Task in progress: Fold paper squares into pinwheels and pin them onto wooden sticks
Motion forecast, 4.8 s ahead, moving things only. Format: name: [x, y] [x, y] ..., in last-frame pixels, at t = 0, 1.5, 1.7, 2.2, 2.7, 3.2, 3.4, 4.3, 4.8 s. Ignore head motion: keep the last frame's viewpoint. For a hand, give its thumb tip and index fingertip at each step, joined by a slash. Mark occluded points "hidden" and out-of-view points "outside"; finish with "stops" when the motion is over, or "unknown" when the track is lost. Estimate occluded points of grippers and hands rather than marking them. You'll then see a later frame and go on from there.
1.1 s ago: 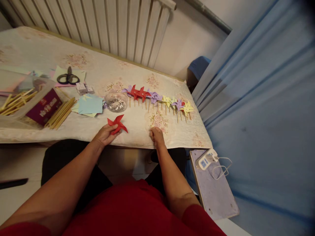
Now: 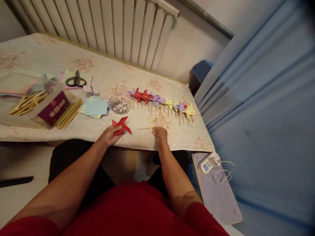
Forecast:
thin wooden stick: [149, 128] [147, 138] stops
right hand: [157, 127]/[157, 127] [146, 133]/[145, 132] [147, 133]/[146, 134] [146, 134]/[146, 134] [146, 135]/[146, 133] [147, 134]/[148, 135] [147, 134]/[148, 135] [149, 134]/[149, 136] [149, 134]/[150, 137]

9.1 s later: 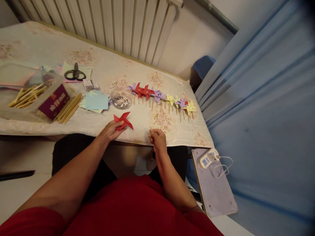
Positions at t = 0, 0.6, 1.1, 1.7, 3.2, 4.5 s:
red paper pinwheel: [123, 121] [132, 115] [135, 110] [135, 110] [128, 111] [127, 110]
thin wooden stick: [151, 134] [153, 125] [149, 120] [148, 118] [135, 119] [131, 116]
left hand: [125, 123]/[123, 121] [133, 117]/[131, 115] [136, 112]/[135, 110] [136, 111]/[135, 110] [130, 111]/[129, 114] [130, 110]/[128, 112]
right hand: [151, 132]/[151, 132] [153, 124]/[153, 123] [149, 117]/[149, 120] [148, 116]/[149, 119] [133, 115]/[136, 115] [130, 113]/[131, 113]

